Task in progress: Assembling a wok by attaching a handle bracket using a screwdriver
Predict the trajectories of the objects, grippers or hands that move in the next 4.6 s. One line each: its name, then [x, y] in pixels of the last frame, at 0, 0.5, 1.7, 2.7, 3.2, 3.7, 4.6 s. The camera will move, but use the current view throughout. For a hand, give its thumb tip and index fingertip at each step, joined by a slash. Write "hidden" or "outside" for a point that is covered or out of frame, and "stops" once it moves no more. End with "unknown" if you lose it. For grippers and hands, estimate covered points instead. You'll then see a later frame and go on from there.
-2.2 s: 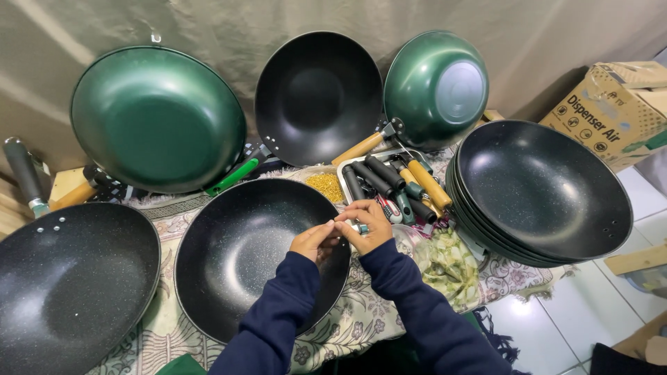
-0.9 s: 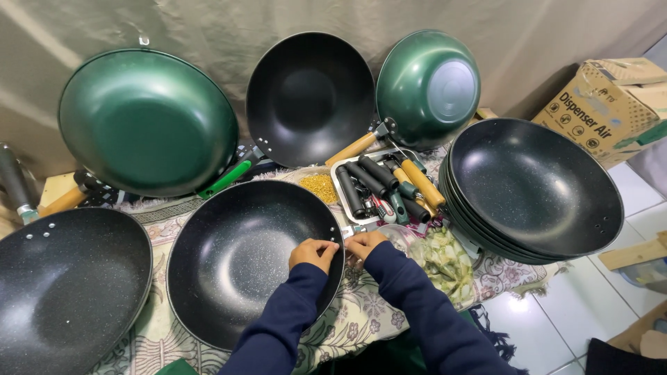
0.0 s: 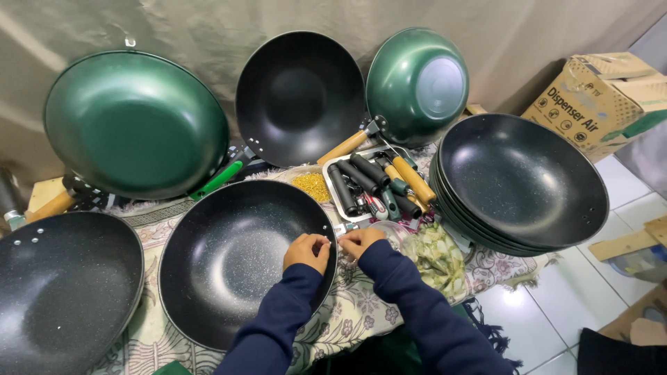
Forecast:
black speckled wok with green exterior and metal bracket: [247, 265] [247, 265] [247, 265] [247, 265] [247, 265] [249, 263] [244, 245]
small silver nut: hidden hidden hidden [322, 233] [319, 232] [338, 260] [325, 231]
left hand: [327, 246]/[326, 245] [378, 255]/[380, 251] [376, 264]/[371, 261] [319, 239]/[317, 236] [319, 236]/[318, 236] [351, 274]/[324, 238] [297, 261]/[294, 221]
right hand: [342, 242]/[340, 240] [379, 236]/[378, 233] [375, 247]/[378, 246] [321, 238]/[325, 233] [319, 236]/[318, 231] [341, 262]/[337, 262] [326, 234]/[328, 225]

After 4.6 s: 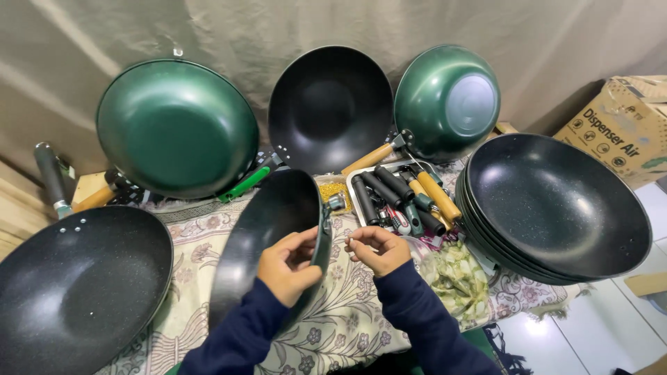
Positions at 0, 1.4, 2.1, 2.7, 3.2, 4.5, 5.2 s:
black speckled wok with green exterior and metal bracket: [269, 250] [275, 266] [268, 259] stops
small silver nut: [348, 242] [310, 253] [293, 244] [296, 244] [300, 247] stops
left hand: [320, 270]/[319, 229] [299, 317]/[308, 260] [287, 303]/[292, 247] [289, 304]/[298, 250] [290, 305]/[299, 249] stops
right hand: [349, 245]/[351, 236] [318, 260]/[315, 250] [298, 254]/[299, 242] [304, 248]/[302, 241] [303, 251]/[304, 245] [309, 253]/[308, 249] [308, 254]/[308, 247]

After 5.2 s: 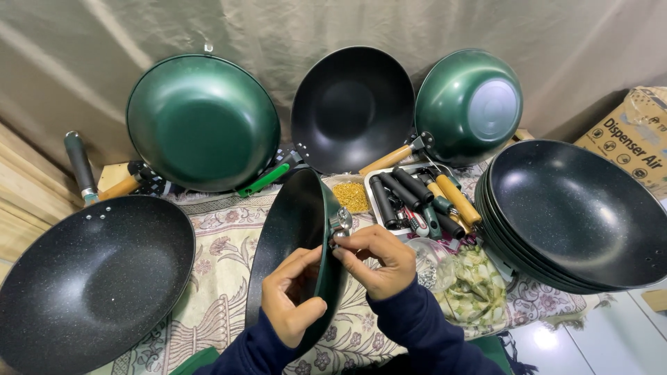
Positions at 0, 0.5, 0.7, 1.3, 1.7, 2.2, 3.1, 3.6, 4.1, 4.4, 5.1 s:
right hand: [338, 249]/[339, 242] [340, 249]/[336, 240] [340, 249]/[341, 244] [337, 251]/[346, 257] [338, 253]/[337, 240] [350, 250]/[344, 237] [340, 250]/[342, 248] [343, 248]/[339, 244] [341, 252]/[339, 245] [353, 249]/[336, 243] [352, 250]/[345, 244]

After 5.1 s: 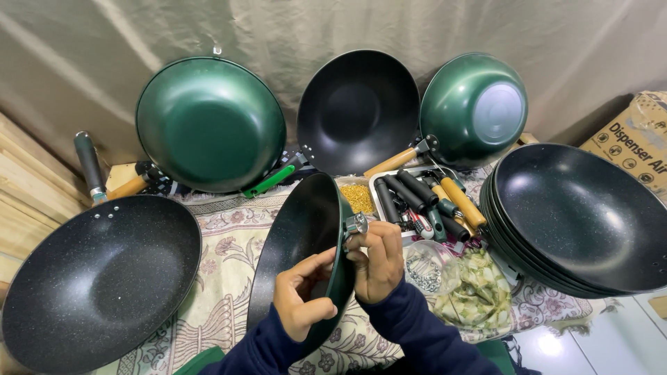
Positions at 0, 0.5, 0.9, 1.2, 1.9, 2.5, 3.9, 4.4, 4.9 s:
left hand: [333, 310]/[342, 250] [332, 310]/[339, 242] [334, 311]/[343, 246] [334, 313]/[344, 248] [331, 311]/[340, 246] [332, 312]/[346, 251] [334, 311]/[342, 249] [350, 295]/[307, 222] [386, 310]/[341, 237]
right hand: [358, 250]/[351, 245] [355, 248]/[349, 244] [355, 248]/[352, 242] [360, 250]/[352, 244] [356, 248]/[351, 243] [359, 240]/[352, 249] [360, 243]/[351, 245] [352, 266]/[353, 242] [379, 263]/[376, 242]

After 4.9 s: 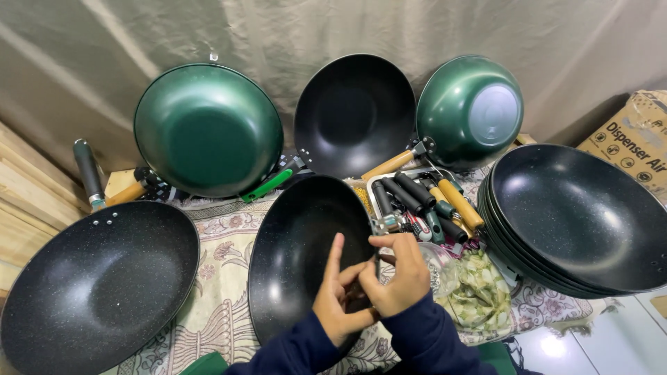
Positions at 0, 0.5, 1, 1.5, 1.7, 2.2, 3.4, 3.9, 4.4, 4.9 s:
black speckled wok with green exterior and metal bracket: [311, 266] [320, 265] [314, 287] [316, 305] [315, 306] [316, 305] [317, 292] stops
small silver screw: hidden hidden [365, 226] [336, 231] [335, 231] [332, 229] [319, 212] stops
left hand: [384, 312]/[338, 239] [351, 272]/[348, 234] [293, 245]/[286, 215] [285, 256]/[281, 223] [276, 252]/[280, 223] [271, 262]/[274, 225] [259, 252]/[258, 223] [260, 250]/[257, 223] [329, 232]/[332, 212] [425, 221]/[412, 215]
right hand: [376, 265]/[372, 244] [397, 244]/[385, 223] [375, 235]/[363, 221] [348, 238]/[333, 222] [351, 236]/[336, 219] [372, 252]/[359, 225] [355, 229]/[346, 208] [354, 224]/[350, 204] [388, 222]/[392, 213] [427, 228]/[426, 221]

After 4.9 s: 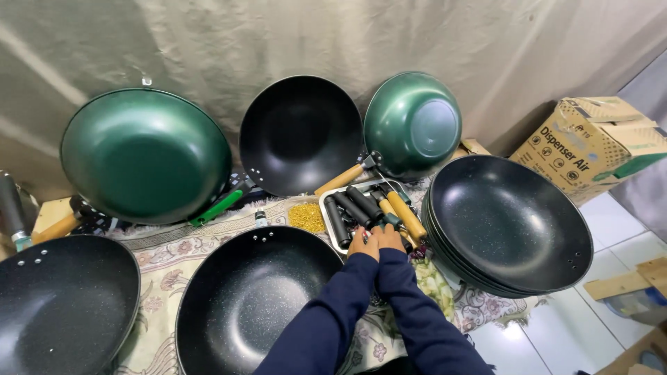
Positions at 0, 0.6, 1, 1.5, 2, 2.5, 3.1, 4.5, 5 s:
screwdriver with red and white striped handle: hidden [370, 227] [303, 249] [266, 275] [266, 263] [270, 263] [263, 269] [251, 276] [250, 277]
small silver screw: [271, 233] [271, 233] [271, 233] [271, 233] [271, 233] [254, 237] hidden [253, 229] [253, 229]
left hand: [374, 234]/[363, 227] [366, 222]/[371, 227] [311, 251]/[304, 238] [273, 301]/[262, 281] [275, 287]/[262, 267] [209, 295]/[195, 257] [214, 270]/[209, 248] [262, 299]/[248, 277] [261, 299]/[248, 276]
right hand: [377, 240]/[376, 233] [362, 227]/[375, 221] [298, 259]/[313, 248] [272, 308]/[265, 277] [271, 290]/[266, 265] [271, 293]/[270, 270] [260, 281]/[263, 278] [246, 284]/[247, 286] [245, 282]/[246, 288]

